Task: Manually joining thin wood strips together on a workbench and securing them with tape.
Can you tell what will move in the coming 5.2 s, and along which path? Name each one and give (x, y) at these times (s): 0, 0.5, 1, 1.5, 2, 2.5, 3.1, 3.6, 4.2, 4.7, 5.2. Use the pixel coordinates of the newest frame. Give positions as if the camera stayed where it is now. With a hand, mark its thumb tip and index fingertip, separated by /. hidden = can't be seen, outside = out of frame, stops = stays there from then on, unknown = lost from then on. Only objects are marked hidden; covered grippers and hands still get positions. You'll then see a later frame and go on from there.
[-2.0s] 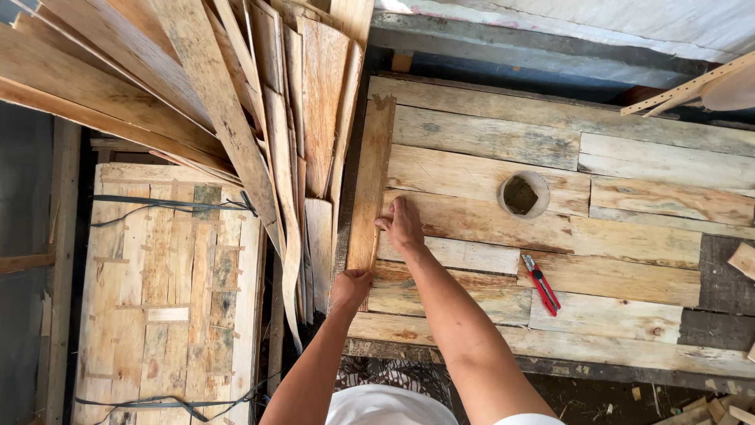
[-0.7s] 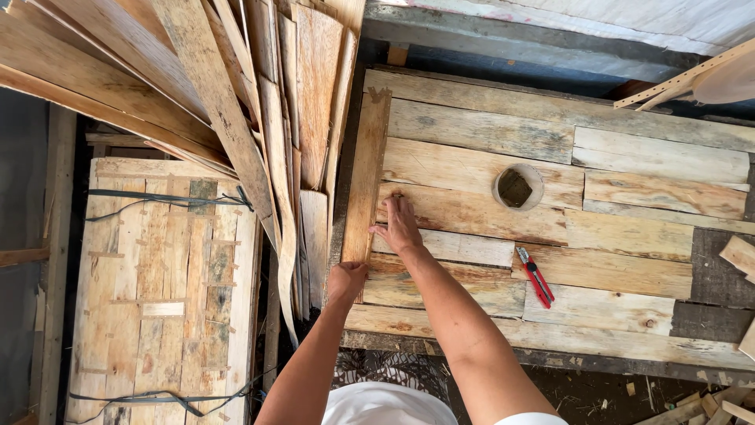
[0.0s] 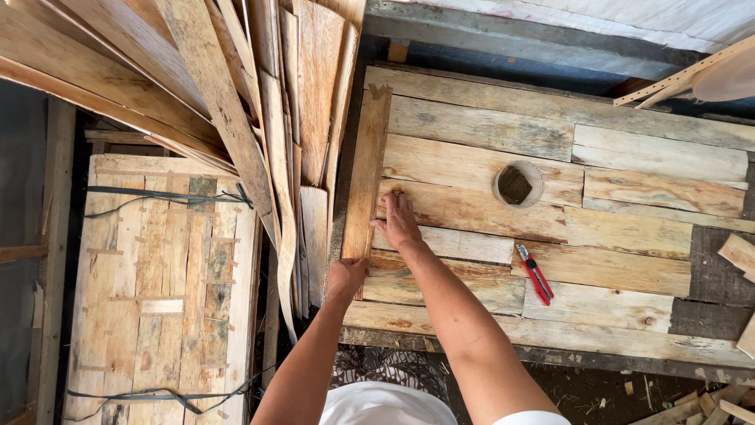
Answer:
left hand: (367, 260)/(366, 270) (366, 258)/(367, 271) (365, 256)/(366, 271) (365, 256)/(367, 268) (361, 254)/(367, 267) (363, 258)/(358, 258) (357, 262)/(356, 251) (366, 259)/(354, 254) (368, 261)/(355, 258) (371, 262)/(357, 255) (371, 246)/(361, 248)
right hand: (370, 224)/(385, 199) (367, 235)/(384, 197) (366, 247)/(381, 194) (367, 258)/(379, 195) (365, 257)/(378, 194) (365, 256)/(378, 196) (371, 260)/(375, 202) (380, 246)/(383, 198) (378, 209)/(395, 212) (373, 213)/(401, 209) (371, 206)/(398, 211)

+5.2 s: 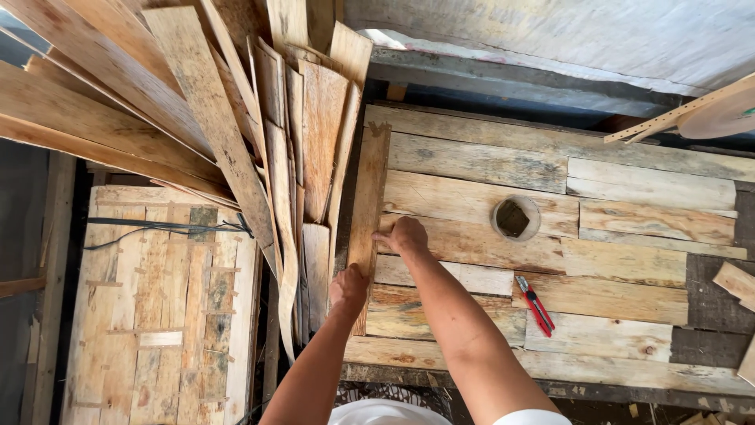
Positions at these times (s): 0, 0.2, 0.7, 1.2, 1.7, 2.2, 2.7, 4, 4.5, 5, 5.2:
left hand: (371, 278)/(360, 279) (370, 276)/(360, 278) (369, 274)/(359, 273) (368, 294)/(356, 274) (374, 304)/(356, 272) (371, 294)/(355, 277) (366, 285)/(358, 275) (366, 305)/(355, 273) (361, 309)/(353, 281) stops
right hand: (370, 239)/(397, 243) (371, 237)/(398, 243) (371, 252)/(396, 223) (366, 252)/(394, 223) (369, 257)/(396, 226) (364, 251)/(394, 223) (369, 239)/(396, 228) (376, 253)/(388, 239) (392, 305)/(402, 289) (401, 319)/(424, 290) (407, 320)/(425, 291)

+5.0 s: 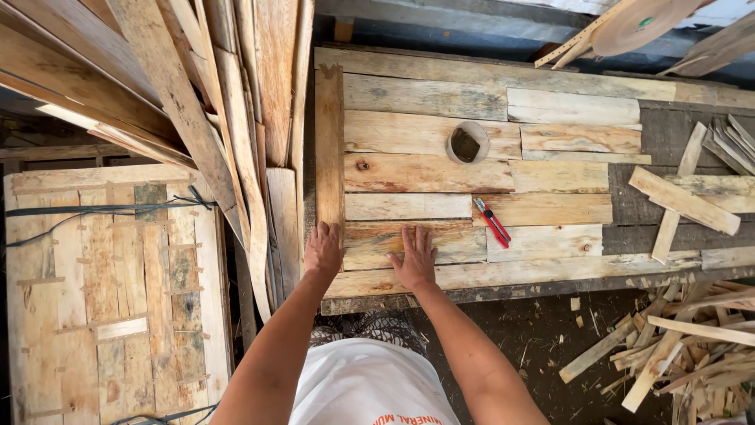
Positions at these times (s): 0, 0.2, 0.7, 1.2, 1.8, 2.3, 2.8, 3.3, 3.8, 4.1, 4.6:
left hand: (344, 252)/(334, 229) (345, 252)/(336, 230) (368, 255)/(349, 234) (424, 268)/(421, 256) (451, 250)/(441, 256) (471, 217)/(471, 210) (522, 166)/(513, 166) (585, 62)/(575, 45) (588, 49)/(578, 35) (593, 41)/(587, 38) (587, 110)/(590, 105)
right hand: (387, 254)/(405, 225) (392, 255)/(405, 226) (414, 251)/(421, 229) (473, 253)/(474, 252) (494, 247)/(493, 256) (514, 227)/(508, 217) (543, 144)/(546, 134) (573, 90)/(571, 79) (575, 93)/(569, 85) (574, 96)/(570, 87) (621, 94)/(605, 86)

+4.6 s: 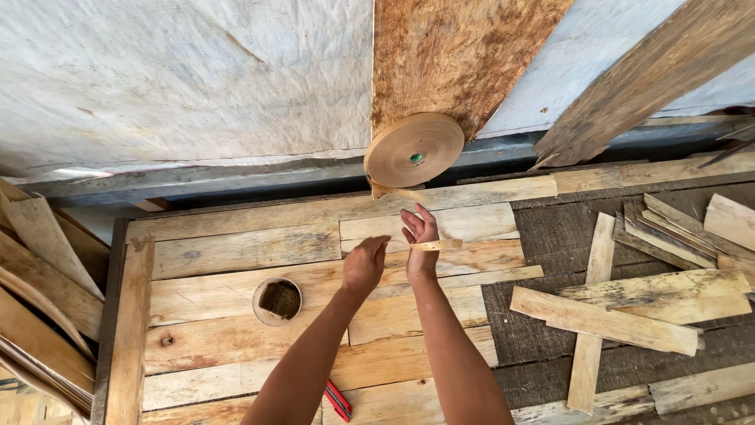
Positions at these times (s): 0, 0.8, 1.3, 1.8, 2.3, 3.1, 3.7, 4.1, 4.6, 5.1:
long curled strip of brown paper tape: (429, 244) (407, 214) (409, 242) (402, 242) (400, 209) (403, 226) (405, 229) (402, 231) (401, 239) (392, 262)
left hand: (386, 245)/(391, 238) (362, 192)/(358, 182) (387, 240)/(395, 226) (368, 213)/(352, 197) (363, 195)/(357, 195) (342, 193)/(345, 198) (345, 202)/(345, 203) (340, 215)/(342, 215) (345, 257)/(340, 239) (358, 337)/(360, 335)
right hand: (427, 218)/(417, 206) (406, 251)/(420, 233) (415, 253)/(424, 238) (383, 283)/(384, 298) (373, 219)/(377, 212) (344, 183)/(345, 186) (352, 189)/(351, 195) (359, 197)/(353, 195) (349, 250)/(346, 250) (375, 294)/(375, 291)

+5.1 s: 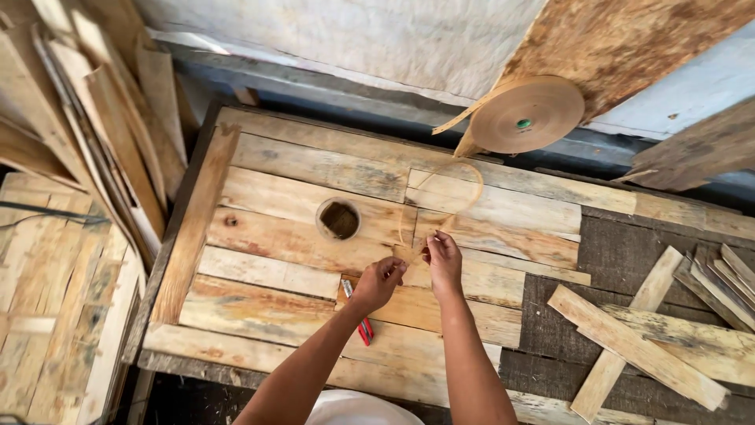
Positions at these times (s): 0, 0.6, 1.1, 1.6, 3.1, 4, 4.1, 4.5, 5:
long curled strip of brown paper tape: (458, 213) (393, 223) (336, 224) (325, 223) (381, 198) (396, 199) (396, 197) (393, 201) (385, 203)
left hand: (404, 267)/(404, 267) (336, 282)/(337, 288) (289, 276)/(292, 279) (281, 285)/(289, 284) (323, 232)/(324, 235) (335, 227)/(327, 241) (334, 227)/(328, 237) (318, 241)/(315, 252) (292, 257)/(289, 269)
right hand: (430, 237)/(429, 234) (350, 259)/(347, 261) (303, 263)/(306, 269) (308, 274)/(309, 277) (351, 227)/(354, 223) (337, 226)/(367, 226) (336, 226)/(366, 226) (338, 223)/(367, 228) (347, 217)/(366, 224)

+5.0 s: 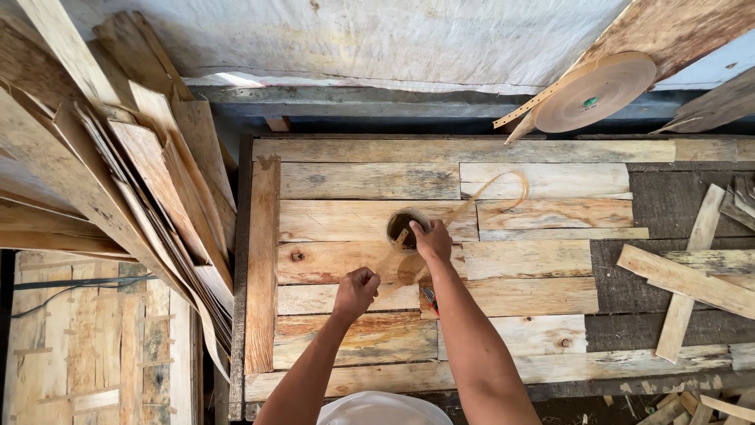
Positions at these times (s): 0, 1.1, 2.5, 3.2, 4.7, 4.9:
long curled strip of brown paper tape: (470, 201) (487, 200) (440, 215) stops
short piece of brown paper tape: hidden (386, 269) (284, 358) stops
left hand: (378, 275)/(376, 287) (372, 295)/(371, 299) (284, 388)/(282, 391) (283, 387)/(283, 388) stops
right hand: (411, 222)/(428, 224) (400, 240)/(404, 239) (280, 328)/(283, 328) (279, 327)/(283, 328) (277, 330)/(295, 327) (278, 332)/(295, 327)

